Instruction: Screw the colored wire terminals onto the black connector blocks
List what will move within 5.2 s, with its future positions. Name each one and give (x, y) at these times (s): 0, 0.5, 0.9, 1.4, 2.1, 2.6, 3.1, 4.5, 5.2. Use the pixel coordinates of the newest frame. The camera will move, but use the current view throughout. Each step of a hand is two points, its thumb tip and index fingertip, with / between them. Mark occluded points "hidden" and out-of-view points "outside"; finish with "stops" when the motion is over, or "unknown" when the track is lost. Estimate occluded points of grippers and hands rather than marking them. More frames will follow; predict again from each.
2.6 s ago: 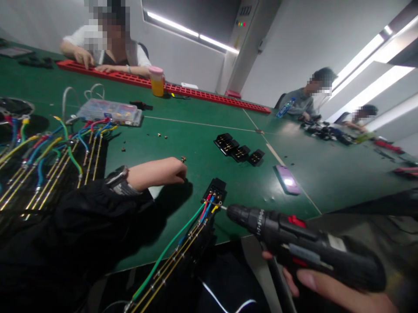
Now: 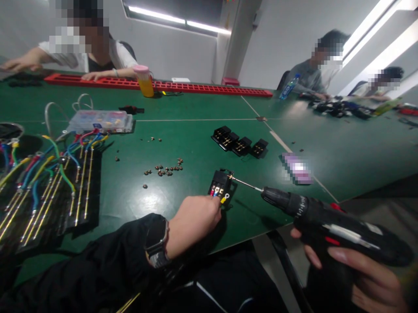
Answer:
black cordless drill: (340, 230) (343, 231) (341, 236) (337, 235) (330, 242) (322, 241) (307, 238) (278, 242) (285, 259)
wired brass rail assembly with connector block: (193, 243) (194, 245) (189, 248) (193, 242) (188, 233) (185, 233) (182, 235) (179, 234) (178, 236)
small brass screw: (231, 177) (230, 177) (228, 181) (229, 181) (220, 188) (218, 183) (212, 179) (209, 178) hidden
left hand: (218, 209)/(212, 212) (220, 200)/(212, 207) (216, 196)/(210, 178) (221, 201)/(221, 181) (212, 183)/(208, 168) (210, 181)/(206, 165) (210, 181)/(204, 166) (206, 182)/(195, 162) (207, 183)/(192, 167)
right hand: (327, 244)/(312, 223) (330, 248)/(318, 226) (333, 247)/(310, 228) (324, 252)/(308, 228) (319, 257)/(302, 236) (313, 258)/(295, 233) (291, 249)/(275, 232) (256, 255)/(252, 232) (257, 267)/(247, 265)

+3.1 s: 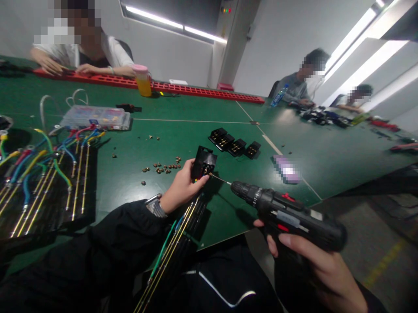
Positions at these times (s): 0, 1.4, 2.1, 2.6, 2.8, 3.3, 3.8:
black cordless drill: (294, 223) (270, 230) (275, 242) stops
left hand: (208, 177)/(202, 164) (204, 179)/(193, 160) (204, 179)/(191, 164) stops
right hand: (281, 232)/(267, 220) (251, 242)/(246, 223) (251, 250)/(243, 251) (252, 253)/(247, 254) (250, 252)/(245, 253) (251, 253)/(245, 251) (254, 256)/(247, 255)

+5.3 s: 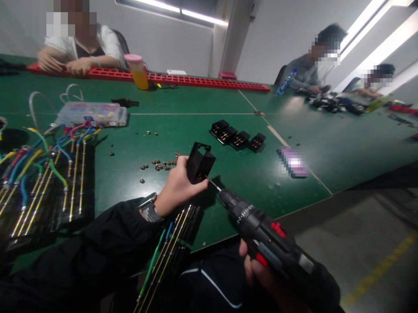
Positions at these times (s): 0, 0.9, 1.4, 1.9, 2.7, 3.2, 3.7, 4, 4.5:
black cordless drill: (280, 250) (279, 250) (279, 249) (279, 248) (273, 231) (282, 209) (258, 185) (248, 181) (271, 193)
wired brass rail assembly with connector block: (177, 232) (177, 233) (177, 232) (178, 231) (179, 227) (187, 211) (179, 226) (182, 211) (200, 153)
left hand: (208, 181)/(193, 165) (207, 181)/(192, 166) (207, 181)/(192, 167) (208, 181)/(192, 166) (205, 178)/(190, 163) (202, 155)/(186, 140) (184, 153)/(174, 149) (180, 127)/(167, 128) (180, 69)/(139, 75)

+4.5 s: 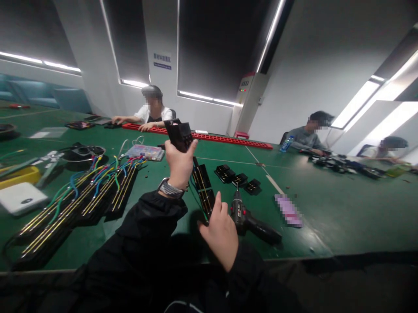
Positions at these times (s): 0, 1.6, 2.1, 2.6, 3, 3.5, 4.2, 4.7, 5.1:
black cordless drill: (248, 221) hidden hidden hidden hidden hidden (238, 212) (238, 190) (249, 199)
wired brass rail assembly with connector block: (199, 178) hidden (191, 157) (191, 153) (194, 154) stops
brass rail strip with colored wires: (123, 191) (123, 191) (123, 191) (125, 184) (127, 179) (123, 184) (184, 228) (175, 227) (174, 231)

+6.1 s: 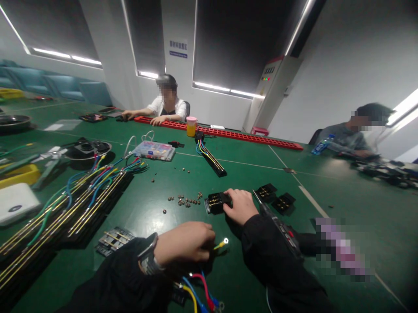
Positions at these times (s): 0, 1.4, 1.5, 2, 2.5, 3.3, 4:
brass rail strip with colored wires: (160, 274) (145, 262) (145, 262) (145, 262) (142, 260) stops
black connector block: (217, 203) (215, 196) (215, 196) (215, 199) (218, 226) (217, 232) (217, 232)
left hand: (210, 252)/(209, 249) (211, 209)/(207, 220) (211, 211)/(207, 221) (208, 211)/(202, 218) (200, 223)/(195, 228) (201, 235)/(197, 240) (203, 235)/(208, 236)
right hand: (222, 202)/(227, 195) (210, 203)/(209, 204) (209, 203)/(209, 204) (215, 203)/(214, 190) (230, 228)/(221, 216) (224, 241)/(214, 232) (222, 239)/(215, 233)

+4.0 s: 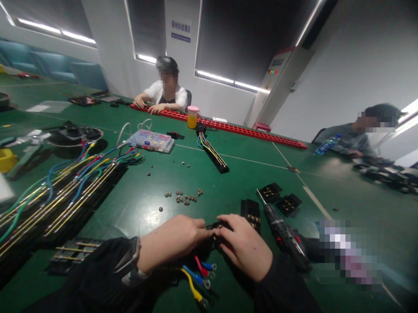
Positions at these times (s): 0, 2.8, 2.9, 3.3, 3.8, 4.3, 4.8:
black cordless drill: (293, 244) hidden (300, 255) (257, 209) (248, 200) (250, 205) (248, 208)
brass rail strip with colored wires: (131, 264) (121, 260) (122, 260) (119, 262) stops

